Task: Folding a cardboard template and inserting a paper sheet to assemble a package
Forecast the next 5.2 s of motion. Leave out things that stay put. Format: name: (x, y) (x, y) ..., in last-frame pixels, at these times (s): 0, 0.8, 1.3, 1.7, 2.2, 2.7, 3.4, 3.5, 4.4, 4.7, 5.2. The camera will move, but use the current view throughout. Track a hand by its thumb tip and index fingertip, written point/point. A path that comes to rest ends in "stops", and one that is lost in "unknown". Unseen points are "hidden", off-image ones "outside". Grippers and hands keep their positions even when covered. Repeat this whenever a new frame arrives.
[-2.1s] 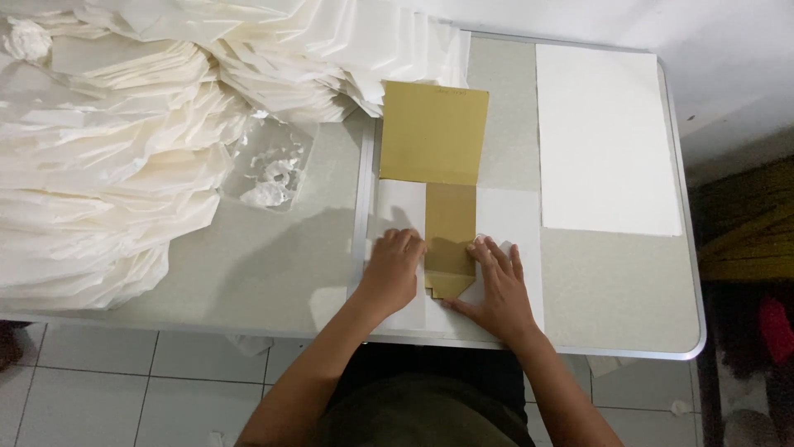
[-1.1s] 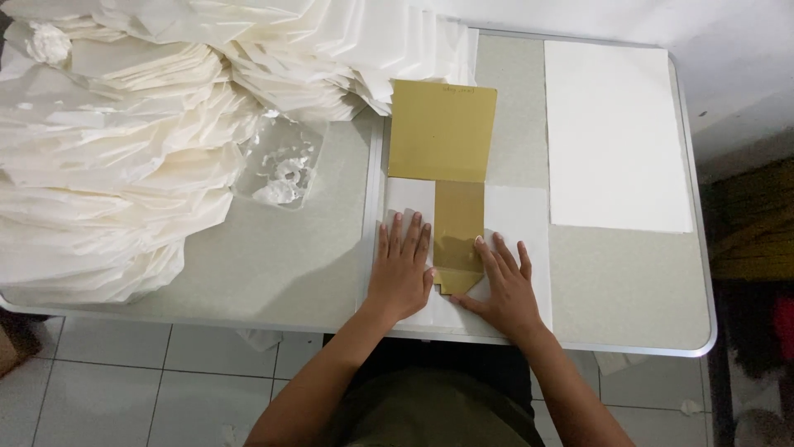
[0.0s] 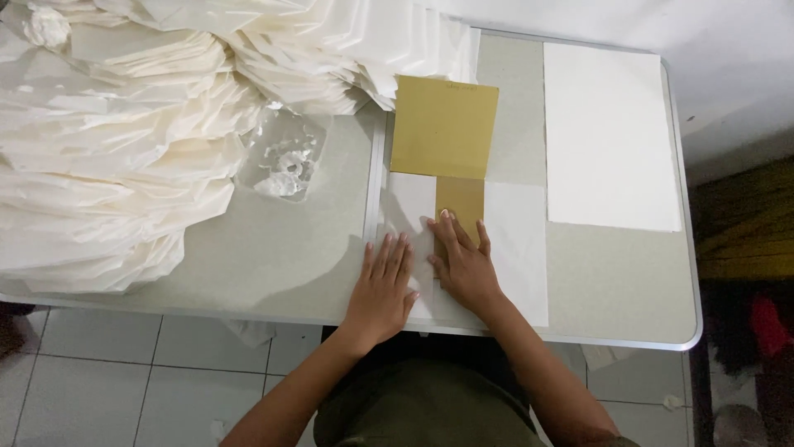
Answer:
left hand: (416, 291)/(412, 247) (387, 334)/(382, 304) (406, 237)/(396, 207) (427, 218)/(405, 182) (427, 219)/(405, 180) (423, 233)/(405, 197) (424, 243)/(408, 206) (421, 245)/(408, 208) (412, 245)/(406, 211) (414, 248)/(412, 215) (416, 247)/(416, 212)
right hand: (429, 254)/(431, 220) (431, 255)/(433, 220) (429, 256)/(431, 222) (428, 257)/(431, 222) (429, 260)/(433, 223) (433, 259)/(434, 222) (424, 247)/(432, 203) (393, 241)/(404, 191) (271, 219)/(278, 179) (272, 219)/(281, 180) (278, 226)/(282, 178)

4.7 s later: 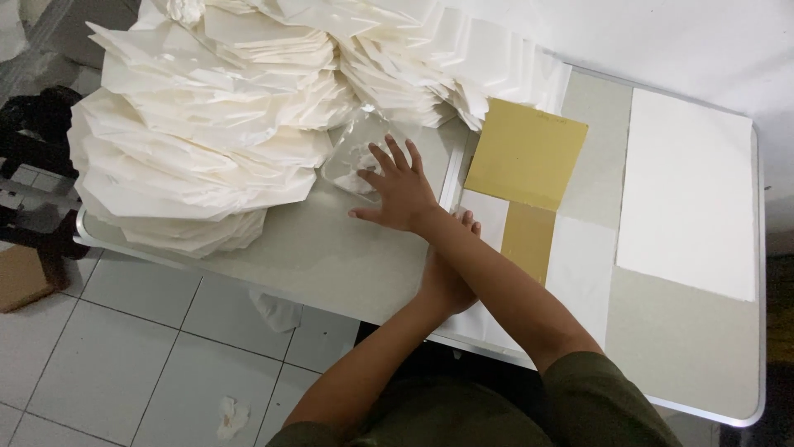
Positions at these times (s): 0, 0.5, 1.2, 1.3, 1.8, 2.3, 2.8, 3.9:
right hand: (348, 213)/(360, 177) (355, 220)/(364, 176) (341, 217)/(353, 175) (341, 221)/(353, 184) (394, 197)/(391, 160) (481, 230)/(504, 201) (478, 231)/(505, 208) (478, 269)/(496, 243)

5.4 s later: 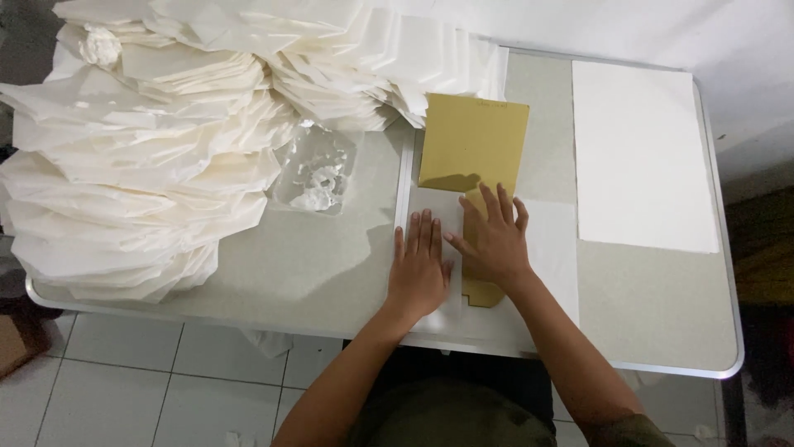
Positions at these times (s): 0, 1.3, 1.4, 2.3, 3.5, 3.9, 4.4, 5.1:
right hand: (446, 233)/(461, 204) (442, 245)/(455, 219) (443, 252)/(454, 229) (448, 238)/(454, 213) (453, 235)/(462, 209) (450, 249)/(457, 226) (443, 232)/(454, 206) (440, 236)/(453, 213)

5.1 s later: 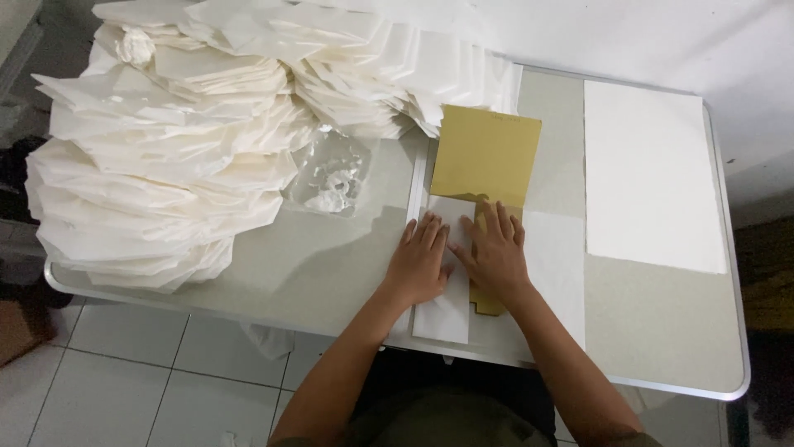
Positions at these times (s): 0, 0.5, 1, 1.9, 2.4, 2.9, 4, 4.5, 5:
right hand: (449, 244)/(463, 222) (449, 242)/(462, 221) (455, 244)/(466, 219) (455, 257)/(463, 238) (451, 249)/(458, 229) (455, 248)/(463, 227) (451, 260)/(463, 238) (450, 258)/(459, 235) (461, 251)/(471, 226)

